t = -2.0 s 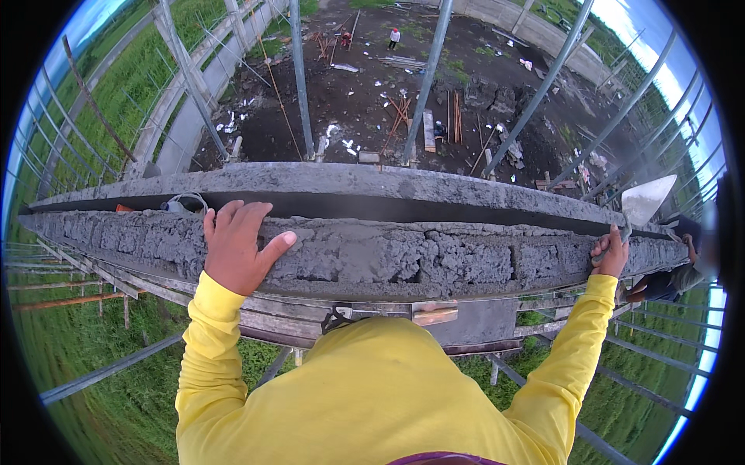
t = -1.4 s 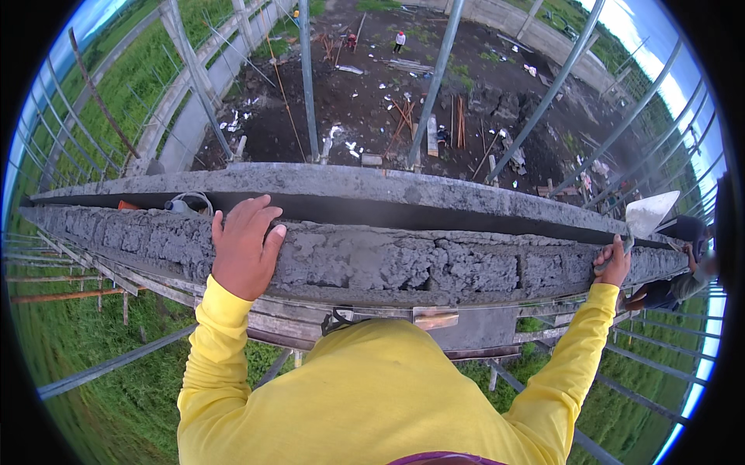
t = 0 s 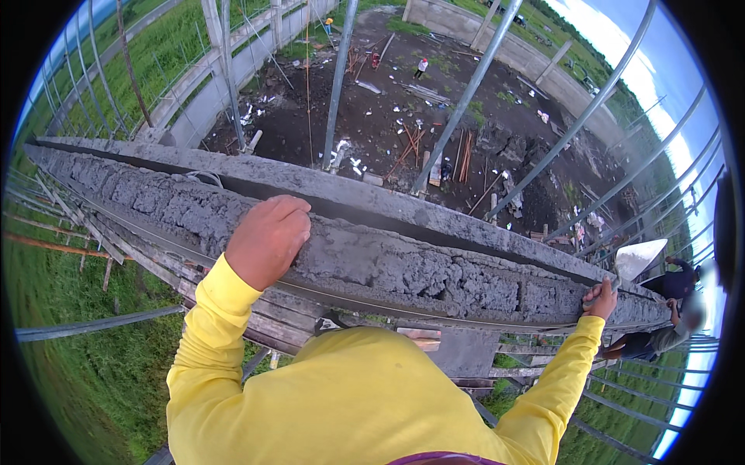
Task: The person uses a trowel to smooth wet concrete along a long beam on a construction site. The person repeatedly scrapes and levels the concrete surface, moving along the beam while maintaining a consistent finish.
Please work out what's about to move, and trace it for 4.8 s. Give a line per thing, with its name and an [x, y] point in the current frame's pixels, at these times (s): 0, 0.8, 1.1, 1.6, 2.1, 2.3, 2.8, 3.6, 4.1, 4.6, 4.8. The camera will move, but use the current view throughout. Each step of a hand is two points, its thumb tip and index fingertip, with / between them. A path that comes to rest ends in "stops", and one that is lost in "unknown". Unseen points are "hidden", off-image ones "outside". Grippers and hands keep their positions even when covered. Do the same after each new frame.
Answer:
left hand: [303, 235]/[303, 230] [292, 240]/[296, 231] [281, 239]/[282, 230] [280, 243]/[281, 227] [309, 258]/[300, 194] [313, 257]/[303, 198] [302, 256]/[289, 246] [294, 228]/[288, 220] [296, 223]/[301, 205] [298, 214]/[316, 203] [297, 216]/[312, 206]

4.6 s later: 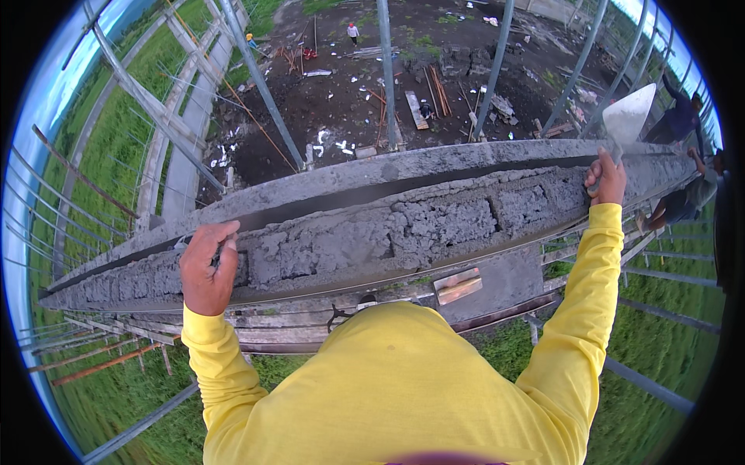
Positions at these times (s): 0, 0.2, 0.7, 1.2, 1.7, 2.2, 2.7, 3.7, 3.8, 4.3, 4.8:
left hand: [226, 243]/[233, 226] [226, 244]/[233, 230] [237, 244]/[232, 230] [239, 246]/[233, 229] [244, 243]/[238, 238] [236, 247]/[236, 233] [237, 248]/[236, 236] [249, 250]/[236, 254] [250, 250]/[236, 256] [237, 242]/[230, 236] [221, 244]/[220, 231]

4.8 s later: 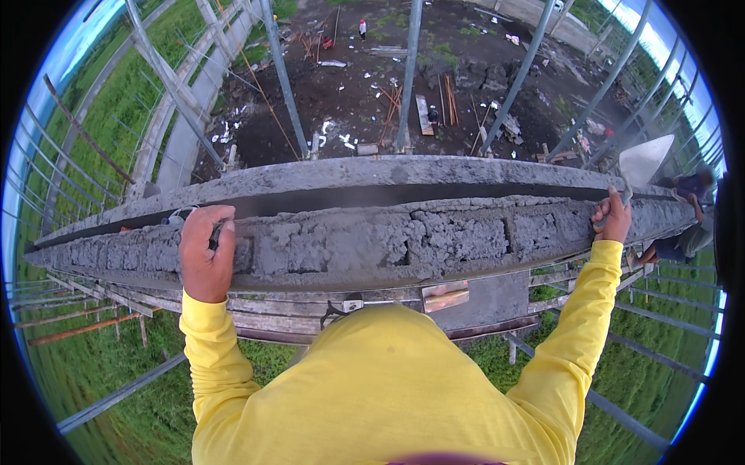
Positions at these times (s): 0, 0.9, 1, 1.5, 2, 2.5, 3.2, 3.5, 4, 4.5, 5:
left hand: [227, 227]/[228, 212] [231, 229]/[230, 210] [231, 230]/[231, 211] [230, 230]/[229, 212] [234, 228]/[231, 213] [238, 231]/[233, 214] [235, 233]/[232, 217] [235, 222]/[230, 212] [235, 225]/[228, 220] [234, 228]/[230, 232] [225, 219]/[230, 235]

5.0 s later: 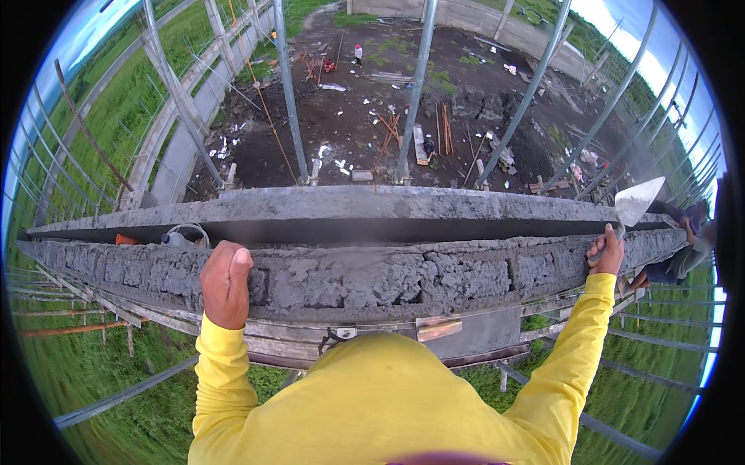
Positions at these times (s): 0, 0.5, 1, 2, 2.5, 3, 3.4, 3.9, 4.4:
left hand: [242, 249]/[245, 265] [253, 253]/[244, 260] [257, 258]/[245, 252] [249, 259]/[252, 243] [249, 259]/[251, 244] [249, 259]/[252, 243] [249, 259]/[251, 243] [257, 260]/[252, 251] [260, 260]/[248, 255]

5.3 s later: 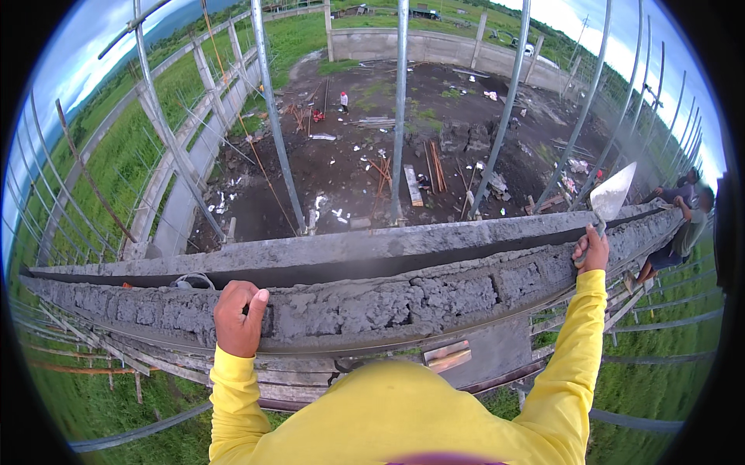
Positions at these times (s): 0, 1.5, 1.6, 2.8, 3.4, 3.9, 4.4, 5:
pointed steel masonry trowel: [608, 201] [625, 206] [625, 206] [624, 206] [627, 208] [636, 213] [640, 222] [639, 218]
left hand: [263, 293]/[255, 303] [261, 295]/[252, 301] [261, 295]/[252, 302] [250, 288]/[244, 287] [200, 286]/[196, 288] [207, 287]/[203, 290] [214, 292]/[210, 292] [207, 288]/[189, 268]
right hand: [590, 224]/[591, 231] [598, 221]/[598, 228] [599, 221]/[598, 229] [596, 221]/[594, 228] [601, 221]/[597, 230] [605, 221]/[601, 228] [611, 223]/[605, 236] [612, 219]/[607, 236]

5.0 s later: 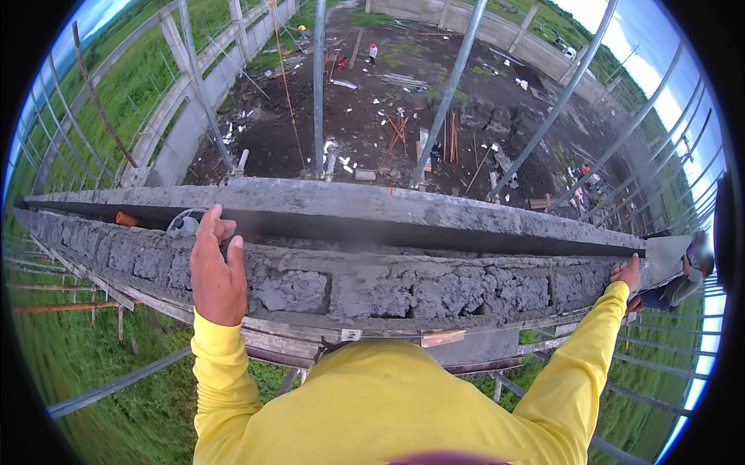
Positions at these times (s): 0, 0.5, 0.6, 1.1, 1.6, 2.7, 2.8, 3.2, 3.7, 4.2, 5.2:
left hand: [238, 240]/[217, 212] [245, 251]/[241, 236] [246, 247]/[242, 230] [261, 250]/[249, 241] [261, 250]/[249, 242] unknown

